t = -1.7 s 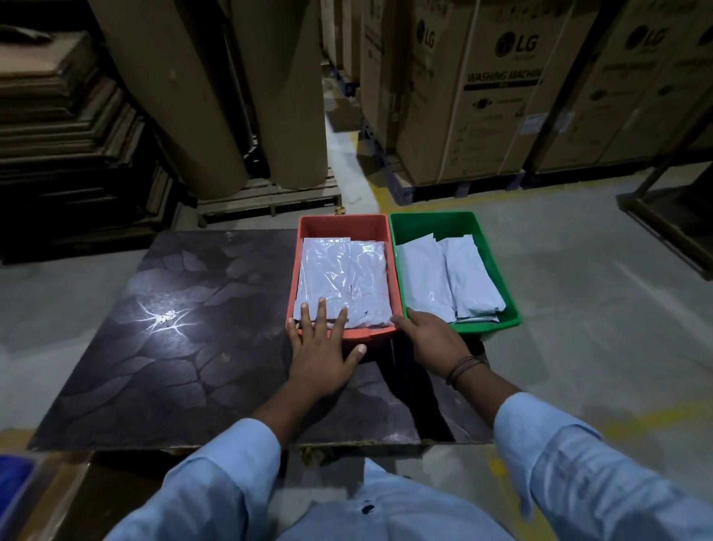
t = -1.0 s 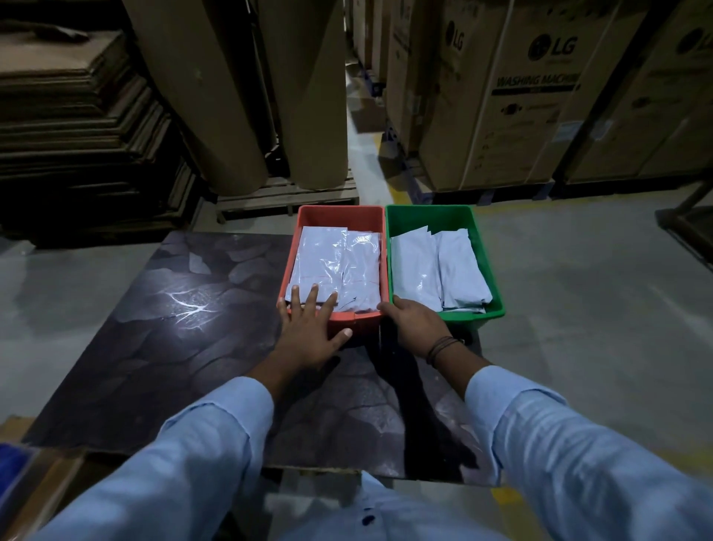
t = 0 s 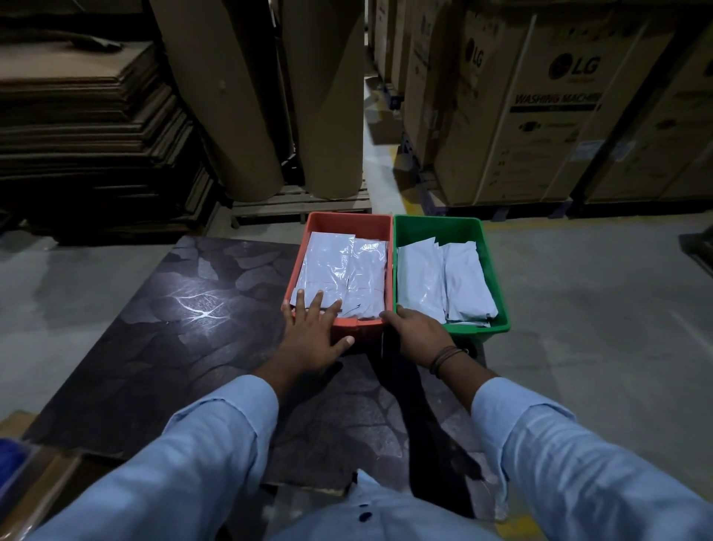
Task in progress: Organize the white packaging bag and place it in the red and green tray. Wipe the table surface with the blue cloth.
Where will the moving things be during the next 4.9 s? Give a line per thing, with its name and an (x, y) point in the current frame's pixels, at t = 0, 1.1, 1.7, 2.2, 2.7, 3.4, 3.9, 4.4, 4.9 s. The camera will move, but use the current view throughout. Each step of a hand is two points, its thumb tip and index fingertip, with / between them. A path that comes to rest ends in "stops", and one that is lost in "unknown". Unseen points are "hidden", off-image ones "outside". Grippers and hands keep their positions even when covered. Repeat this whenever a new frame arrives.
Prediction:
blue cloth: (9, 460) (9, 460) (9, 460) (9, 460) outside (50, 396) (126, 393) (164, 398) (189, 391)
left hand: (351, 335)/(337, 298) (118, 448)/(81, 419) outside outside outside outside (47, 441)/(54, 401) (105, 376)/(111, 351) (108, 377)/(113, 350)
right hand: (395, 341)/(385, 315) (156, 419)/(160, 393) outside outside outside (18, 399)/(27, 389) (81, 409)/(95, 420) (106, 389)/(136, 356) (142, 380)/(154, 346)

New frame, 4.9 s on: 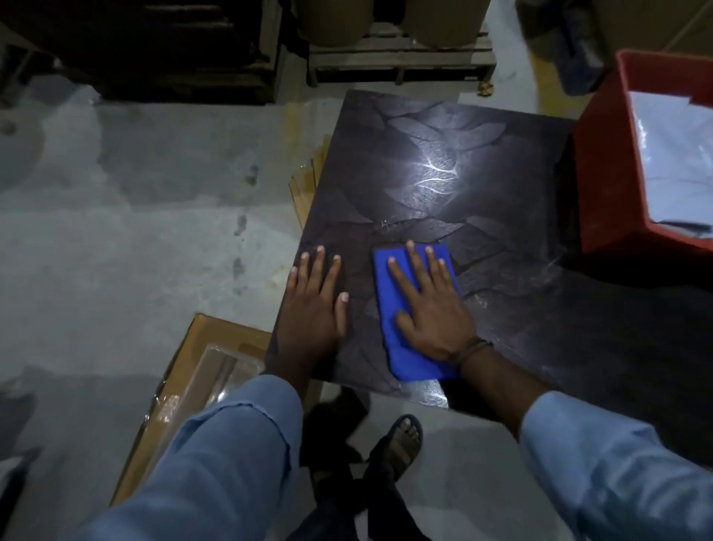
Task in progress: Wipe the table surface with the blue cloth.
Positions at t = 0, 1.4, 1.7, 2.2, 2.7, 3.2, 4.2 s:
blue cloth: (417, 312) (445, 320) (428, 372) (409, 352) (412, 361) (420, 313) (397, 274)
right hand: (391, 304)/(394, 259) (412, 308)/(431, 267) (391, 368)/(399, 321) (378, 341)/(388, 296) (374, 355)/(384, 307) (382, 304)/(400, 264) (371, 269)/(372, 232)

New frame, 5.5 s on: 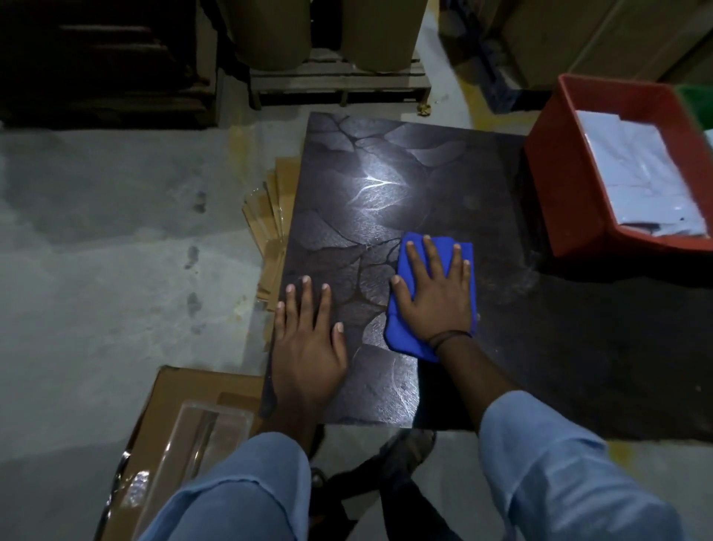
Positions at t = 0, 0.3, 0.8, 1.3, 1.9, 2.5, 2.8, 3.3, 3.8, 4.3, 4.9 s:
blue cloth: (432, 296) (420, 272) (426, 188) (409, 177) (405, 156) (404, 148) (384, 166) (371, 146) (420, 205) (423, 151) (451, 187)
left hand: (333, 326)/(320, 287) (345, 313)/(328, 274) (375, 220)/(354, 188) stops
right hand: (397, 280)/(413, 247) (389, 262)/(392, 229) (398, 180)/(403, 154) (382, 178)/(384, 151) (375, 154)/(383, 131) (372, 136)/(380, 115) (357, 160)/(357, 136) (343, 142)/(339, 120) (390, 200)/(392, 170) (396, 148)/(404, 125) (419, 173)/(433, 149)

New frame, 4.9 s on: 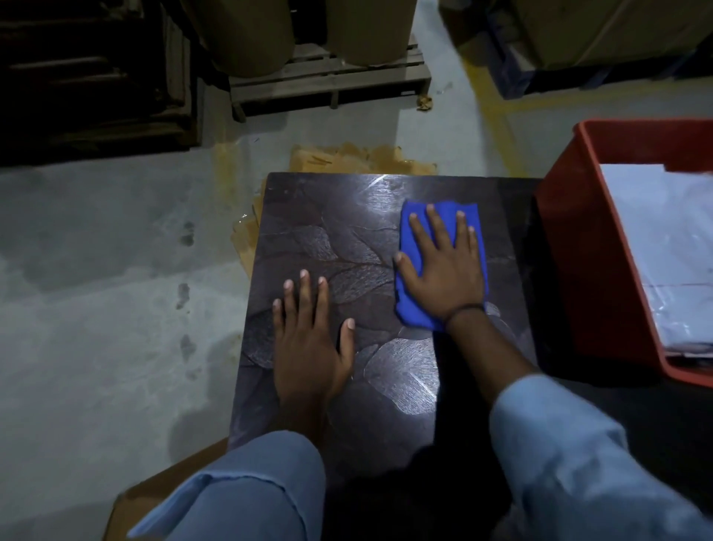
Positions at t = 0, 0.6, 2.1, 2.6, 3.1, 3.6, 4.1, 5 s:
blue cloth: (441, 264) (477, 366) (521, 326) (504, 240) (500, 245) (510, 328) (508, 297) (527, 382)
left hand: (344, 320)/(316, 281) (342, 322)/(314, 282) (434, 294)/(422, 253) (437, 293)/(424, 253) (436, 293)/(423, 253) (436, 293)/(423, 254) (438, 292)/(423, 254) (437, 298)/(424, 259)
right hand: (400, 251)/(418, 214) (434, 350)/(447, 307) (480, 297)/(489, 263) (473, 221)/(486, 195) (466, 218)/(479, 192) (467, 290)/(482, 254) (470, 267)/(485, 235) (476, 354)/(486, 312)

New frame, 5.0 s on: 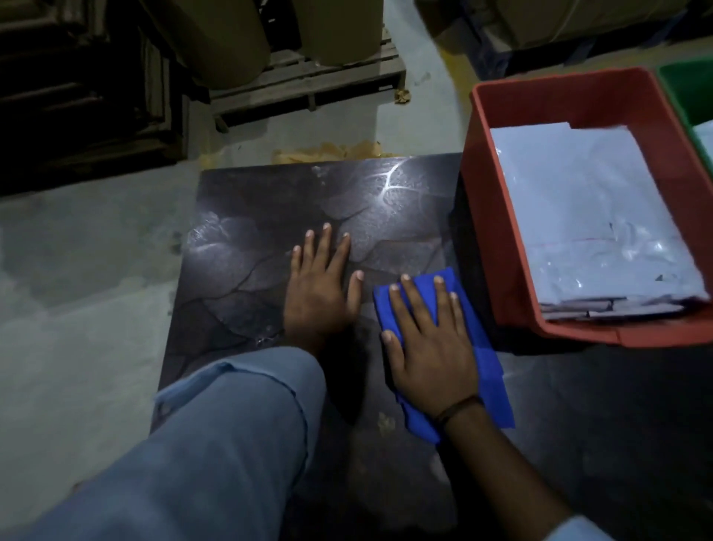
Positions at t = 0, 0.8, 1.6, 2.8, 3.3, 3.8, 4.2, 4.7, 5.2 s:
blue cloth: (440, 354) (515, 472) (495, 532) (545, 494) (543, 469) (516, 459) (645, 525) outside outside
left hand: (355, 277)/(343, 239) (389, 477)/(369, 419) (389, 471)/(369, 421) (387, 468)/(368, 414) (388, 469)/(368, 414) (389, 470)/(369, 414) (415, 481)/(385, 419) (634, 467)/(588, 400) (631, 463)/(585, 399)
right hand: (391, 329)/(400, 286) (458, 428)/(476, 382) (438, 507)/(436, 448) (487, 454)/(495, 400) (485, 440)/(489, 388) (464, 439)/(469, 386) (593, 482)/(600, 425) outside outside

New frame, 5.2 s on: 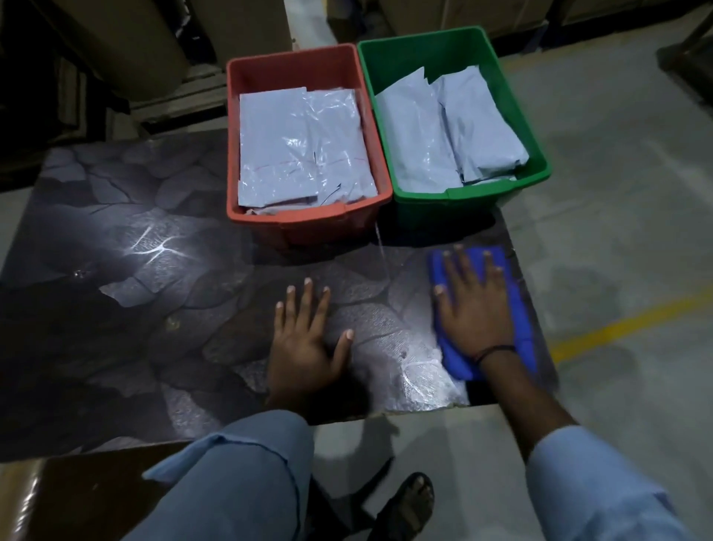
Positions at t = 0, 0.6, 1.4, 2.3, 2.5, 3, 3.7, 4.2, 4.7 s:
blue cloth: (480, 312) (505, 309) (488, 298) (442, 332) (487, 301) (452, 332) (423, 317) (289, 368) (172, 351)
left hand: (346, 331)/(322, 290) (345, 329)/(322, 289) (345, 330)/(323, 290) (346, 330)/(323, 290) (344, 331)/(322, 289) (343, 331)/(320, 289) (344, 332)/(322, 292) (192, 331)/(182, 297) (102, 298)/(91, 265)
right hand: (442, 286)/(452, 257) (463, 284)/(477, 255) (438, 274)/(450, 243) (398, 324)/(397, 285) (447, 281)/(457, 249) (411, 325)/(410, 285) (378, 303)/(388, 266) (238, 347)/(255, 306) (127, 340)/(140, 301)

